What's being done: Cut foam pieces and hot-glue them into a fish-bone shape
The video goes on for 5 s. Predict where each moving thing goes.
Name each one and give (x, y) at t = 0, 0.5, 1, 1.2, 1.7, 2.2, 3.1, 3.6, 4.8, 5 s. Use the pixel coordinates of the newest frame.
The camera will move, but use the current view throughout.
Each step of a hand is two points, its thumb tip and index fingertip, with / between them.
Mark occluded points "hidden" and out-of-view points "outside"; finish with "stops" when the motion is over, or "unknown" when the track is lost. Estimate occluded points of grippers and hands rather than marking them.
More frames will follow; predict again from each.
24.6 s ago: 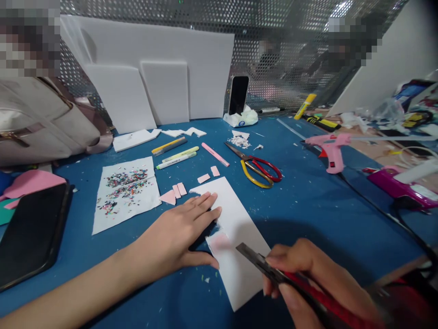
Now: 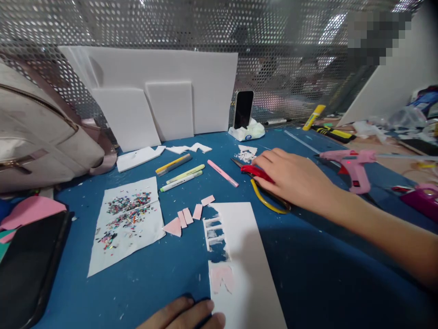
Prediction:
red utility knife: (260, 174) (270, 179) stops
white foam sheet with cutouts and pink patch: hidden (237, 283) (221, 273) (218, 278) (215, 275) (215, 274) (213, 275) (213, 275) outside (238, 326)
right hand: (255, 178)/(255, 175) (237, 231)/(243, 211) (237, 204)/(249, 206) (232, 214)/(247, 216) (232, 212)/(246, 218) (232, 214)/(246, 219) (231, 212)/(245, 218) (230, 214)/(245, 220) (219, 284)/(223, 288) (216, 284)/(215, 288)

